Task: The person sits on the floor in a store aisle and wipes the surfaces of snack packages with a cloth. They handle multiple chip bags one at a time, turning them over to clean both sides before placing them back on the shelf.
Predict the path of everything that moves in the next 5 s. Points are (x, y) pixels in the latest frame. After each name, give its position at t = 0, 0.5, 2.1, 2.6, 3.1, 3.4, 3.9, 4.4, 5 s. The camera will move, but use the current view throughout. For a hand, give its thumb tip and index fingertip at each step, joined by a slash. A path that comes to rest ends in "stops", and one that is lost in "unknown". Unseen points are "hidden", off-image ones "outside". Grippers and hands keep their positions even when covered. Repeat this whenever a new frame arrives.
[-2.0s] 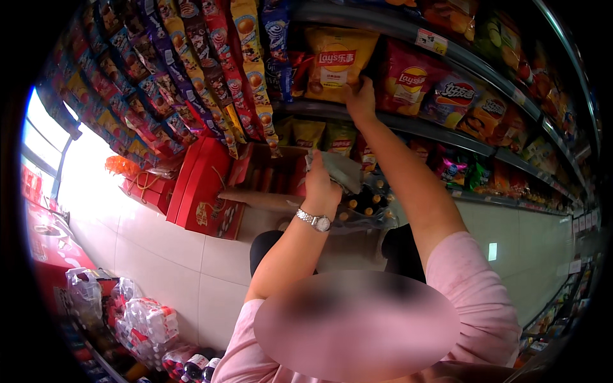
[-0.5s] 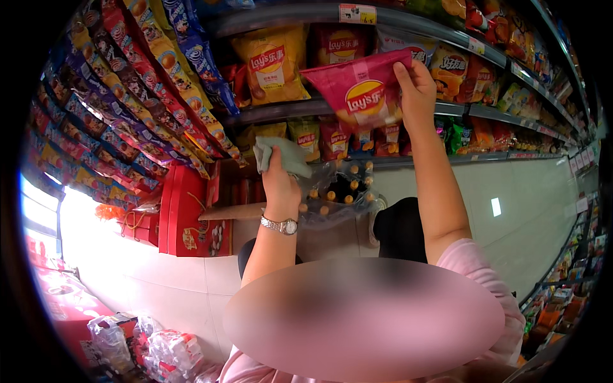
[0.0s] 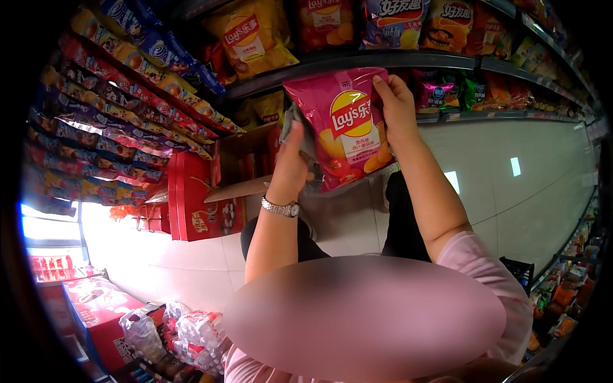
gray-green cloth: (292, 129) (302, 136) hidden (287, 132) (294, 131) (298, 133) (298, 134) (277, 127) (290, 128)
large pink Lay's chip bag: (345, 126) (347, 120) (298, 111) (319, 81) (326, 83) (378, 70) (393, 69) (315, 90) (353, 44)
left hand: (304, 126)/(308, 119) (344, 152)/(328, 121) (273, 122)/(300, 109) (280, 125)/(297, 114) (266, 124)/(284, 112) (262, 126)/(284, 113) (261, 125)/(282, 113) (265, 123)/(283, 111) (265, 118)/(281, 112)
right hand: (378, 77)/(377, 83) (378, 76)/(375, 79) (335, 114)/(333, 106) (352, 94)/(353, 83) (365, 88)/(344, 89) (367, 88)/(335, 100) (378, 88)/(345, 94) (349, 97)/(346, 91) (375, 63)/(382, 55)

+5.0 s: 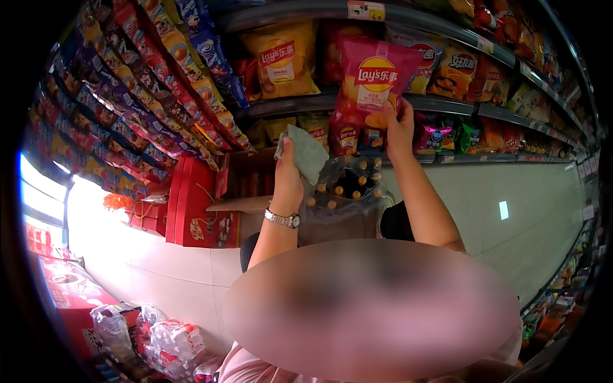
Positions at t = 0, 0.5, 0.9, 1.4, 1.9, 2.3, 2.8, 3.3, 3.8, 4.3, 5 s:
gray-green cloth: (306, 152) (301, 149) (302, 150) (286, 154) (290, 157) (292, 158) (282, 142) (316, 162) (321, 169) (298, 159) (322, 162)
large pink Lay's chip bag: (374, 84) (351, 54) (348, 56) (350, 65) stops
small pink Lay's chip bag: (346, 141) (346, 141) (346, 141) (346, 141) (346, 141) (340, 132) (338, 137) (373, 191) (393, 180) (362, 155) (389, 134)
left hand: (285, 139)/(298, 136) (279, 138)/(293, 133) (281, 138)/(296, 133) (260, 145)/(279, 138) (262, 150)/(276, 139) (264, 149)/(279, 139) (265, 134)/(276, 131) (326, 158)/(327, 156) (352, 182)/(346, 165) (314, 151)/(318, 142) (350, 164)/(341, 147)
right hand: (388, 103)/(393, 97) (369, 64)/(380, 59) (362, 73)/(376, 66) (356, 104)/(361, 100) (346, 137)/(347, 122) (350, 127)/(345, 118) (364, 125)/(359, 119) (357, 149)/(356, 148) (364, 135)/(365, 126) (348, 153)/(345, 142) (368, 130)/(368, 122)

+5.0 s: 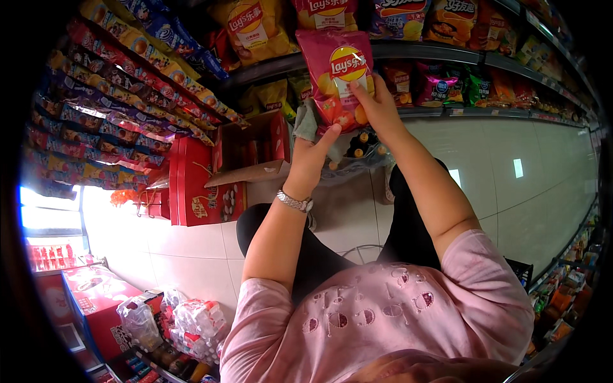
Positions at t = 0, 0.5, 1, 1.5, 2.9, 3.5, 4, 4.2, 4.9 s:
gray-green cloth: (306, 123) (299, 123) (318, 135) (315, 136) (311, 122) (307, 123) (303, 123) (301, 123) (302, 129)
small pink Lay's chip bag: (340, 79) (336, 80) (353, 68) (350, 71) (317, 76) (274, 97) (340, 111) (346, 106) (353, 117)
left hand: (335, 121)/(326, 104) (333, 123)/(319, 101) (317, 120)/(315, 112) (314, 120)/(313, 114) (296, 117)/(305, 110) (283, 119)/(296, 100) (319, 129)/(334, 125) (335, 140)/(326, 110) (337, 154)/(327, 126)
right hand: (354, 82)/(356, 74) (361, 79)/(354, 77) (374, 72)/(369, 69) (372, 75)/(363, 76) (335, 106)/(353, 70) (345, 116)/(347, 91) (359, 87)/(353, 78) (358, 86)/(357, 74) (385, 69)/(380, 71)

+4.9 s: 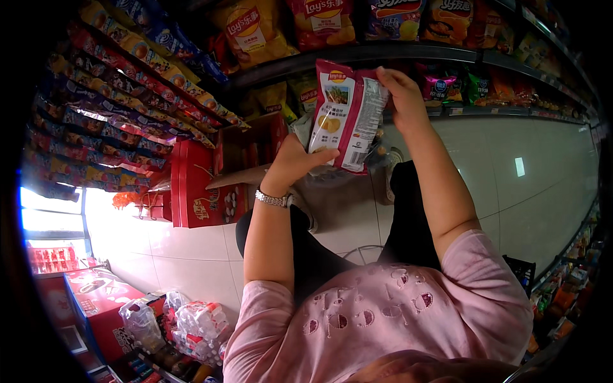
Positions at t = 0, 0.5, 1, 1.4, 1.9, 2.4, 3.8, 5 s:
gray-green cloth: (301, 130) (313, 138) (306, 138) (289, 133) (281, 132) (275, 133) (285, 124) hidden
small pink Lay's chip bag: (349, 117) (354, 136) (351, 131) (309, 96) (291, 92) (277, 94) (327, 87) (324, 125)
left hand: (335, 155)/(326, 126) (338, 169)/(329, 147) (333, 162)/(324, 153) (319, 127)/(311, 115) (307, 121)/(300, 110) (290, 115)/(292, 111) (287, 120)/(294, 114) (287, 123)/(305, 121)
right hand: (381, 69)/(376, 71) (359, 92)/(360, 93) (369, 76)/(371, 71) (340, 109)/(339, 95) (337, 107)/(335, 99) (341, 110)/(339, 113) (341, 106)/(344, 82) (370, 115)/(358, 105)

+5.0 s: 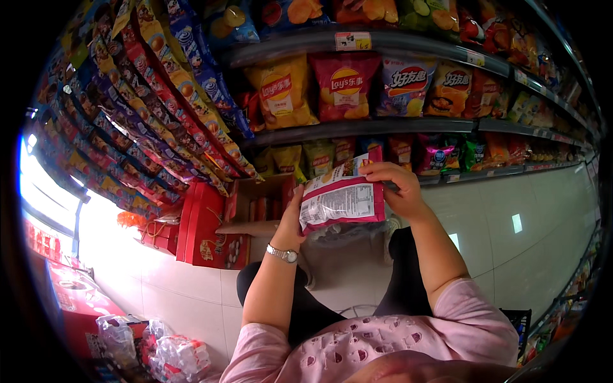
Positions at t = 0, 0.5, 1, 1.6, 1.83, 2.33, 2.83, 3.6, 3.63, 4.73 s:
small pink Lay's chip bag: (343, 193) (363, 165) (353, 161) stops
blue Lay's chip bag: (292, 13) (292, 13) (292, 13) (292, 13) (292, 13) (292, 13) (292, 13) outside outside (307, 171)
left hand: (304, 186)/(319, 186) (247, 182)/(260, 172) (254, 175)/(263, 163) (246, 180)/(256, 168) (244, 185)/(253, 173) (253, 184)/(262, 171) (252, 183)/(262, 169) (250, 181)/(260, 166) (251, 180)/(261, 166) (287, 177)/(294, 167)
right hand: (378, 187)/(370, 178) (389, 152)/(389, 147) (364, 147)/(366, 145) (351, 156)/(352, 147) (351, 161)/(360, 149) (349, 170)/(365, 158) (324, 124)/(322, 119) outside outside (363, 165)/(366, 161)

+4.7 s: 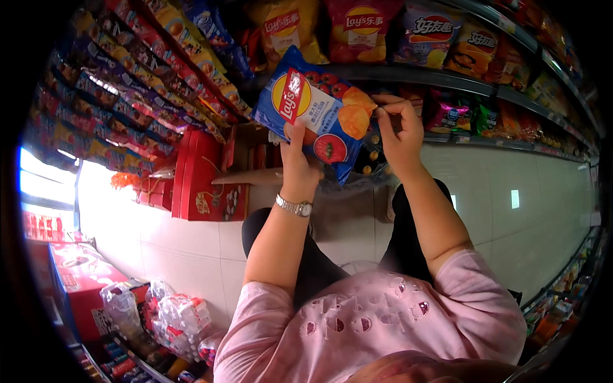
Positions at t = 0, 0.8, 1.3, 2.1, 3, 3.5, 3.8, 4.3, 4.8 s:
gray-green cloth: (275, 137) (266, 126) (287, 124) (307, 124) (306, 130) (290, 127) (314, 124) (335, 129) (331, 137)
blue Lay's chip bag: (316, 113) (316, 115) (336, 129) (368, 94) (373, 91) (373, 89) (353, 105) (356, 101) (384, 82)
left hand: (293, 119)/(301, 108) (306, 121)/(294, 109) (326, 131)/(316, 115) (327, 132)/(325, 117) (318, 128)/(314, 119) (297, 124)/(293, 115) (319, 133)/(309, 108) (337, 143)/(340, 112) (316, 131)/(327, 125)
right hand: (381, 110)/(385, 107) (359, 143)/(357, 120) (359, 146)/(361, 116) (382, 112)/(386, 96) (394, 104)/(390, 95) (388, 105)/(390, 93) (366, 124)/(373, 102) (363, 126)/(375, 102) (379, 110)/(405, 91)

